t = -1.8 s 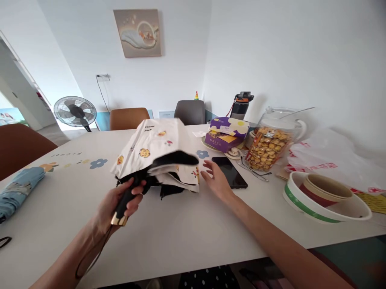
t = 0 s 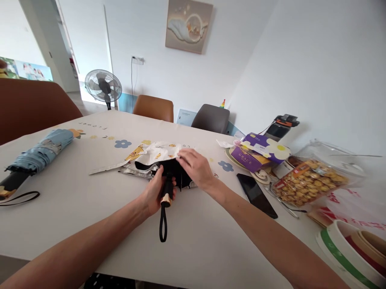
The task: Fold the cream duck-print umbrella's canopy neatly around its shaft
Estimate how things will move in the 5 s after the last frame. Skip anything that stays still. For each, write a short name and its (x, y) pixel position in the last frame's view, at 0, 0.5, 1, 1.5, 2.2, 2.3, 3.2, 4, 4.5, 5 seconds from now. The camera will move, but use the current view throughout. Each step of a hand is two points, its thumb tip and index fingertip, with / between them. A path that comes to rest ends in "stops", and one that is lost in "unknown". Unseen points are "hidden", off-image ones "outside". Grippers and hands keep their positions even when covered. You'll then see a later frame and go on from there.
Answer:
cream duck-print umbrella: (165, 161) (168, 163) (166, 163) (168, 162) (167, 158) (166, 162) (161, 165) (176, 168) (177, 168) (172, 167)
left hand: (164, 166)/(174, 177) (172, 170)/(174, 180) (171, 171)/(172, 179) (167, 169)/(169, 174) (168, 170)/(172, 175) (169, 172)/(172, 177) (173, 171)/(171, 181) (173, 175)/(175, 188) (173, 173)/(178, 186) (176, 170)/(177, 188)
right hand: (179, 157)/(176, 156) (176, 173)/(168, 166) (196, 175)/(191, 162) (204, 165)/(203, 168) (185, 126)/(186, 131) (177, 126)/(178, 131) (137, 152)/(139, 155) (177, 144)/(179, 143) (188, 138)/(187, 139) (182, 180)/(172, 179)

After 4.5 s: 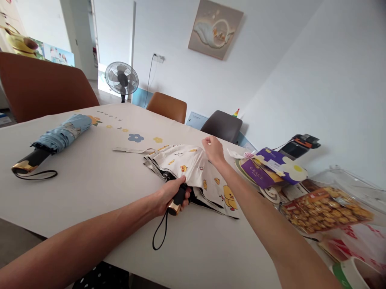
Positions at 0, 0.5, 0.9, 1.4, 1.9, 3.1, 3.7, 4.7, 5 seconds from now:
cream duck-print umbrella: (189, 171) (186, 170) (183, 169) (183, 169) (193, 171) (188, 175) (191, 174) (194, 176) (197, 173)
left hand: (185, 176)/(189, 190) (189, 174)/(188, 192) (187, 184)/(181, 190) (184, 178)/(182, 186) (187, 177)/(190, 182) (189, 181)/(187, 194) (188, 176)/(189, 187) (186, 178)/(187, 190) (186, 186)/(187, 191)
right hand: (203, 143)/(201, 144) (194, 185)/(183, 182) (212, 182)/(208, 177) (213, 185)/(219, 194) (204, 122)/(204, 124) (182, 148)/(183, 154) (218, 161)/(217, 160) (226, 166)/(225, 168) (218, 145)/(219, 146)

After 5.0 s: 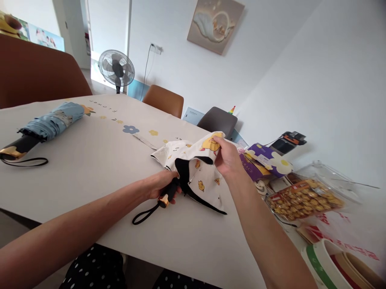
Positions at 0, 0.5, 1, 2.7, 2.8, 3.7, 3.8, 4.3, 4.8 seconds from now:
cream duck-print umbrella: (190, 163) (181, 162) (179, 161) (185, 167) (188, 167) (189, 163) (187, 162) (182, 164) (179, 165)
left hand: (180, 176)/(180, 181) (182, 174)/(182, 180) (187, 170)/(180, 180) (182, 172)/(178, 181) (183, 173)/(178, 181) (183, 172)/(180, 182) (182, 171)/(180, 182) (181, 177)/(178, 180) (185, 172)/(176, 182)
right hand: (212, 137)/(212, 138) (186, 133)/(186, 134) (184, 138)/(183, 139) (216, 174)/(220, 180) (226, 168)/(221, 171) (221, 149)/(217, 149) (216, 141)/(213, 142) (200, 142)/(200, 141) (190, 136)/(190, 137)

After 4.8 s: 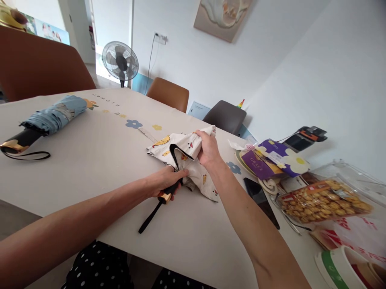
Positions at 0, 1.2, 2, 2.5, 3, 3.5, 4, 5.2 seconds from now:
cream duck-print umbrella: (184, 161) (197, 161) (193, 163) (193, 162) (182, 162) (182, 164) (181, 159) (190, 163)
right hand: (196, 131)/(196, 132) (235, 165)/(228, 167) (218, 167)/(214, 172) (222, 134)/(220, 137) (183, 131)/(185, 133) (172, 135)/(173, 139) (191, 173)/(184, 165) (193, 183)/(186, 171)

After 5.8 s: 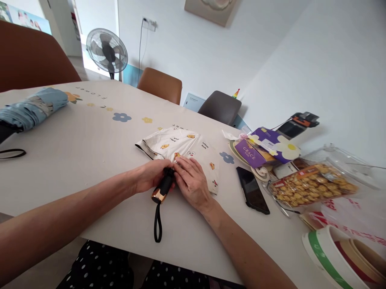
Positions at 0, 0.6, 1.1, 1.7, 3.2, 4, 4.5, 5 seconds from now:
left hand: (176, 167)/(177, 172) (177, 160)/(170, 166) (178, 164)/(177, 169) (178, 166)/(176, 172) (180, 164)/(173, 174) (181, 165)/(173, 173) (181, 164)/(173, 175) (179, 167)/(175, 178)
right hand: (178, 173)/(171, 163) (210, 161)/(221, 144) (228, 150)/(220, 165) (206, 118)/(205, 121) (215, 164)/(213, 174) (215, 166)/(213, 167) (223, 155)/(220, 156) (186, 124)/(188, 124)

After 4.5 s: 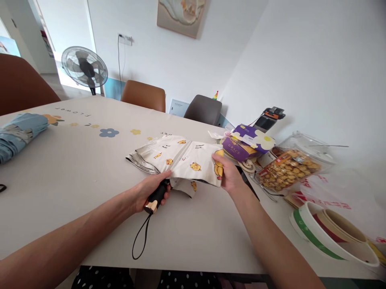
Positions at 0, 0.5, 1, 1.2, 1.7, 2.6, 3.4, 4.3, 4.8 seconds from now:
cream duck-print umbrella: (176, 162) (167, 161) (168, 161) (166, 161) (167, 160) (168, 161) (171, 162) (166, 162) (165, 164)
left hand: (173, 171)/(168, 183) (172, 174)/(170, 185) (173, 166)/(169, 182) (170, 168)/(168, 181) (166, 168)/(169, 181) (174, 167)/(171, 185) (177, 178)/(170, 185) stops
right hand: (210, 156)/(207, 157) (172, 133)/(175, 132) (162, 137)/(162, 137) (161, 138)/(160, 139) (175, 186)/(168, 181) (178, 185)/(170, 177) (181, 136)/(184, 133) (173, 132)/(173, 130) (164, 166)/(166, 169)

